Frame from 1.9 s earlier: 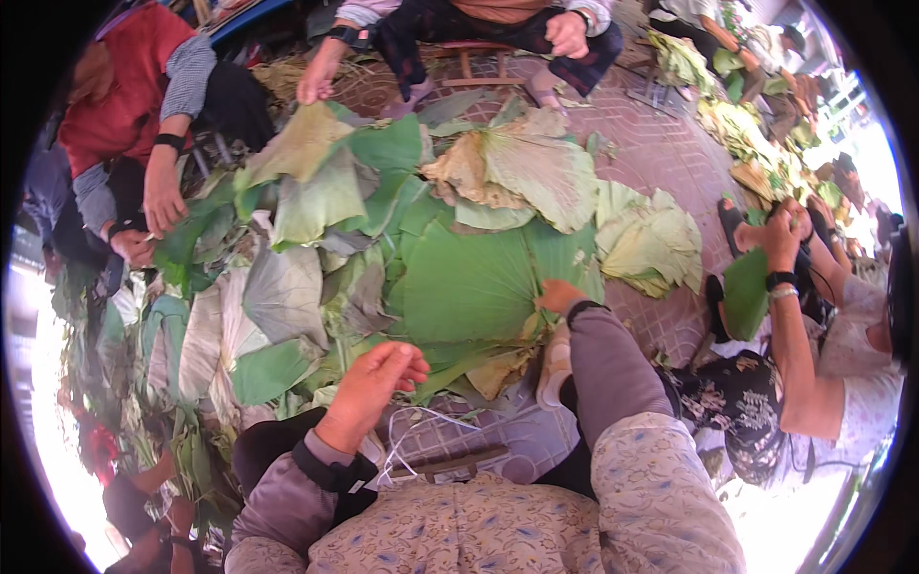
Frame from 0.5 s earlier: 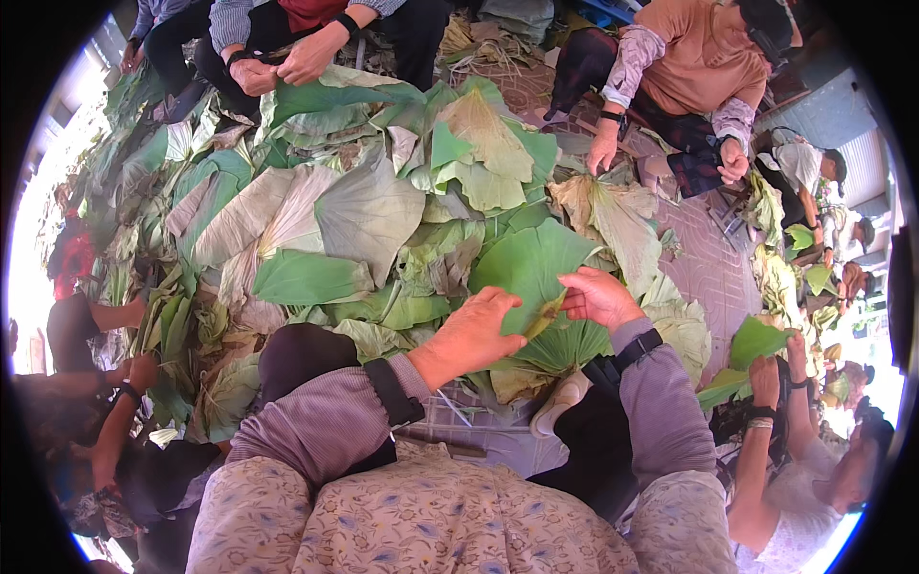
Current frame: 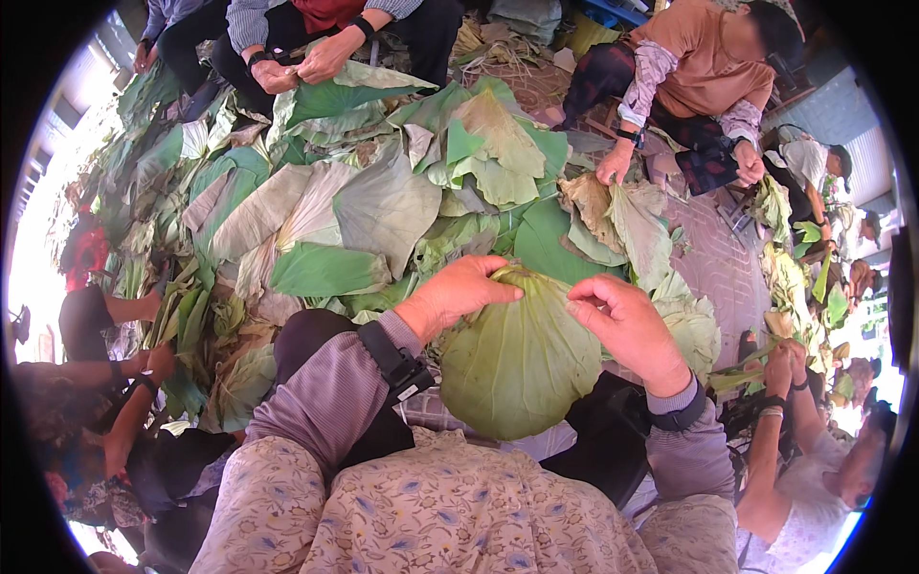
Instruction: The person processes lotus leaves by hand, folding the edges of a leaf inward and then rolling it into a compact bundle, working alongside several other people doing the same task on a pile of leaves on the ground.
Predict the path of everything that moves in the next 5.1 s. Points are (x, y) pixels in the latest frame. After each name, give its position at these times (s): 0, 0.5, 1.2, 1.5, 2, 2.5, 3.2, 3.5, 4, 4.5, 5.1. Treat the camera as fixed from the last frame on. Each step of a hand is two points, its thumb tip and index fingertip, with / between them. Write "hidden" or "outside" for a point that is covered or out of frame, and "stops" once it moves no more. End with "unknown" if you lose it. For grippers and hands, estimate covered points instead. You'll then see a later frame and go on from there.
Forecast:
yellowish-green veined lotus leaf: (517, 359) (528, 355) (584, 324) (552, 339) (544, 371) (549, 357) (571, 371) (553, 377) (565, 398) (571, 409) (569, 455)
left hand: (519, 294)/(522, 283) (531, 278)/(535, 284) (552, 286)/(539, 273) (564, 292)/(556, 280) (545, 310)/(538, 304) (540, 309)/(533, 304) (562, 312)/(556, 308) (547, 311)/(548, 300) (538, 350)/(534, 342) (528, 372)/(518, 364) (494, 456)/(496, 447)
right hand: (578, 306)/(580, 302) (565, 299)/(559, 302) (594, 298)/(583, 282) (584, 296)/(575, 264) (554, 325)/(558, 294) (558, 304)/(561, 296) (566, 315)/(564, 298) (561, 319)/(555, 304) (556, 366)/(560, 355) (556, 379)/(556, 370) (547, 423)/(535, 417)

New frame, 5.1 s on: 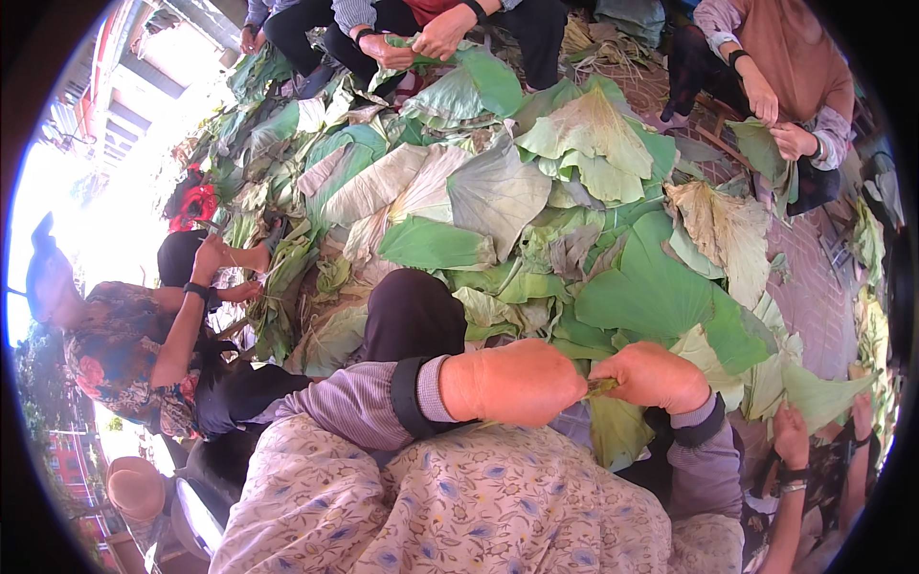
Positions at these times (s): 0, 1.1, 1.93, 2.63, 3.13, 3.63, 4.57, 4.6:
yellowish-green veined lotus leaf: (617, 425) (733, 333) (706, 351) (728, 346) (661, 364) (687, 348) (646, 314) (642, 320)
left hand: (547, 404)/(550, 396) (625, 474)/(611, 456) unknown
right hand: (605, 393)/(595, 384) (747, 283)/(752, 278) (723, 312)/(723, 305) (716, 307)/(722, 297) (691, 314)/(702, 305) (697, 325)/(706, 305) (673, 283)/(671, 270) (672, 282)/(670, 272)

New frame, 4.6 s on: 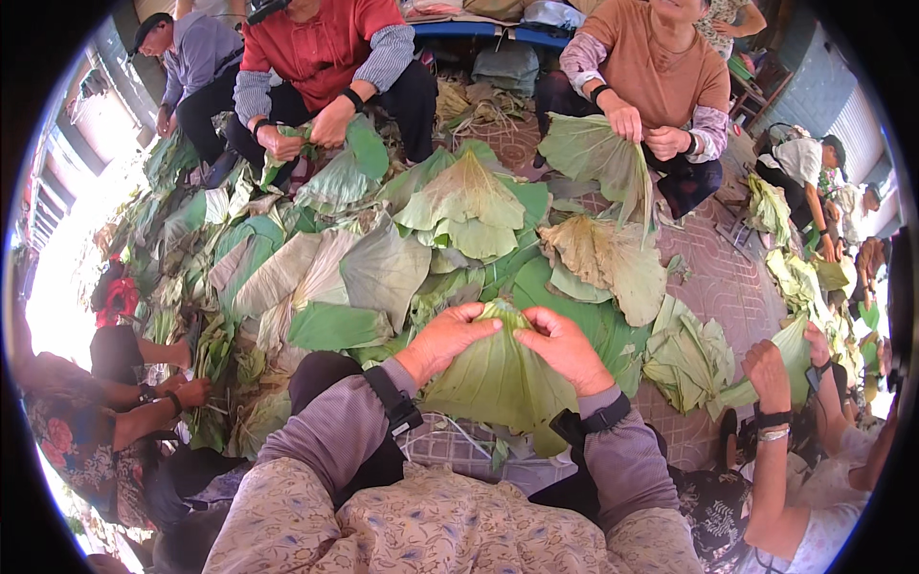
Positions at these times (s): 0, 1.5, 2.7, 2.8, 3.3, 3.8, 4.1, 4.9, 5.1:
yellowish-green veined lotus leaf: (500, 373) (528, 385) (490, 395) (494, 393) (496, 393) (474, 372) (411, 287) (439, 337) (447, 351)
left hand: (497, 324)/(503, 319) (518, 363)/(514, 353) (497, 347)/(499, 343) (502, 342)/(505, 341) (505, 343)/(500, 334) (458, 293)/(461, 289) (323, 258)/(332, 256) (494, 406)/(492, 389) (481, 417)/(486, 405)
right hand: (518, 334)/(517, 325) (522, 345)/(533, 344) (504, 331)/(507, 336) (505, 332)/(505, 338) (509, 316)/(499, 328) (553, 307)/(549, 303) (686, 307)/(684, 305) (475, 439)/(487, 423) (459, 431)/(492, 402)

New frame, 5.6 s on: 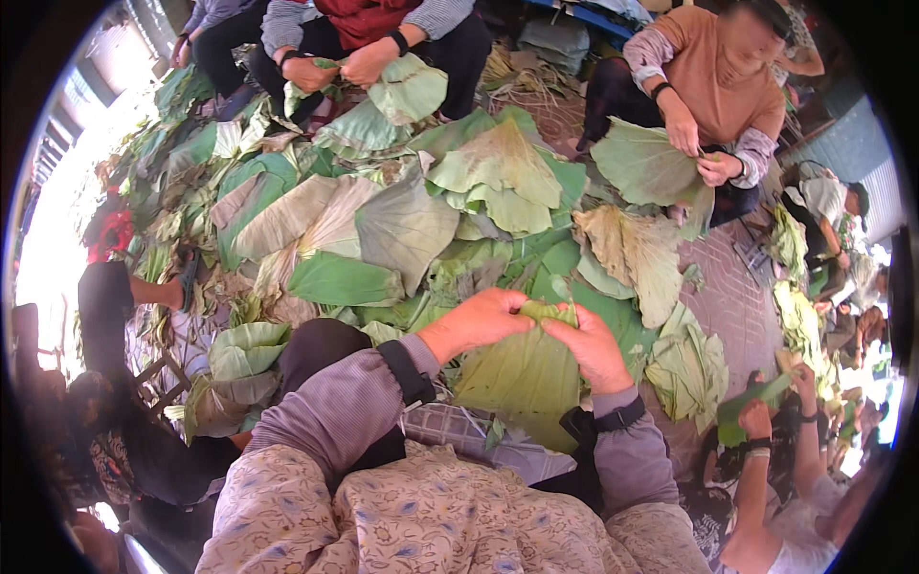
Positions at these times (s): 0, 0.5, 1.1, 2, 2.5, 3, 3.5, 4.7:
yellowish-green veined lotus leaf: (520, 373) (541, 385) (502, 361) hidden hidden (470, 512) (434, 448) (348, 490)
left hand: (530, 326)/(531, 319) (550, 337)/(551, 333) (477, 257)/(480, 256) (566, 476)/(570, 464) (543, 538)/(555, 522) (432, 480)/(452, 461) (326, 384)/(340, 384) (287, 439)/(304, 443)
right hand: (548, 326)/(547, 315) (564, 335)/(559, 327) (659, 350)/(657, 359) (559, 521)/(565, 474) (549, 517)/(548, 477) (508, 526)/(504, 490) (517, 488)/(516, 457) (591, 511)/(592, 480)

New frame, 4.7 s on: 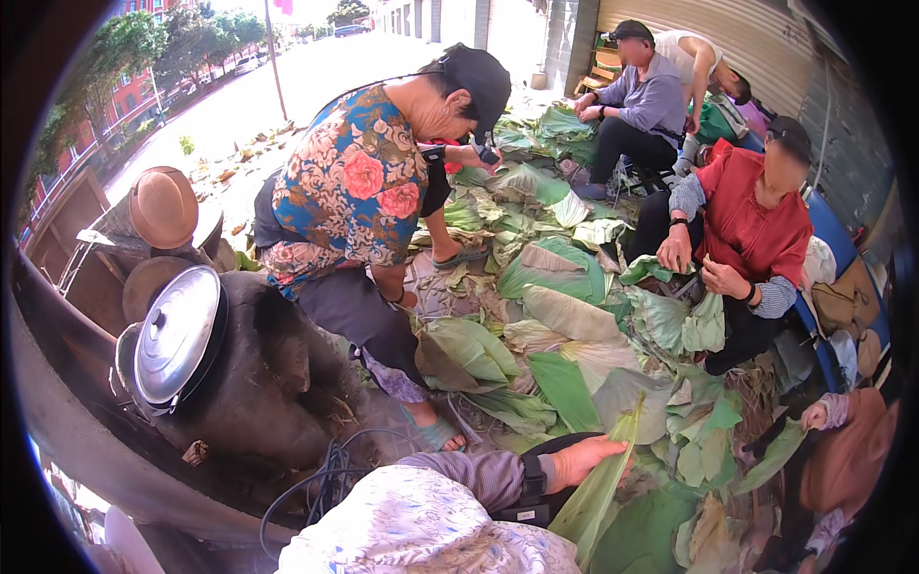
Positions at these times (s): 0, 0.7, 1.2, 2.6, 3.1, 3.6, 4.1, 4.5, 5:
yellowish-green veined lotus leaf: (596, 495) (637, 388) (522, 410) (504, 396) stops
bright green folded lotus leaf: (566, 390) (566, 390) (566, 390) (566, 390) (573, 373) (703, 431) (689, 533) (674, 535) (662, 528)
left hand: (629, 445)/(630, 454) (637, 315)/(634, 321) (561, 383)/(554, 365) (557, 379)/(556, 386) (566, 357)/(564, 359) (705, 413)/(710, 413) (721, 521)/(719, 516) (719, 521)/(720, 513) (705, 520)/(707, 514)
right hand: outside outside outside outside (658, 562)/(655, 562) (738, 504)/(752, 488) (729, 520)/(730, 516) (727, 522)/(723, 520) (703, 529)/(702, 517)

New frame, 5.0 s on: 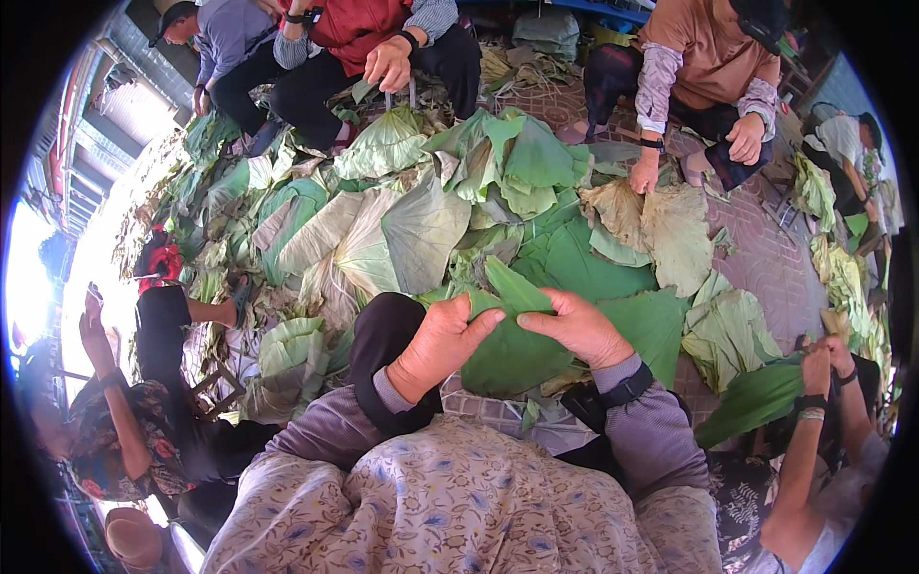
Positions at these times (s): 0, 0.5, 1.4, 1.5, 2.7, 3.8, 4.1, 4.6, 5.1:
yellowish-green veined lotus leaf: (349, 348) (349, 348) (349, 348) (349, 348) (349, 348) (354, 287) (347, 238) (478, 259) (510, 308)
bright green folded lotus leaf: (510, 337) (519, 336) (508, 326) (510, 326) (394, 293) stops
left hand: (500, 318)/(498, 306) (462, 329)/(467, 317) (473, 327)/(480, 320) (472, 330)/(479, 321) (351, 398)/(353, 394) (327, 297)/(327, 291) (324, 265)/(323, 257) (444, 284)/(458, 263) (496, 287)/(506, 275)
right hand: (522, 321)/(512, 302) (561, 269)/(555, 267) (496, 338)/(499, 321) (495, 337)/(500, 321) (601, 418)/(606, 416) (568, 388)/(581, 388) (551, 352)/(559, 347) (463, 247)/(464, 223) (506, 286)/(504, 273)

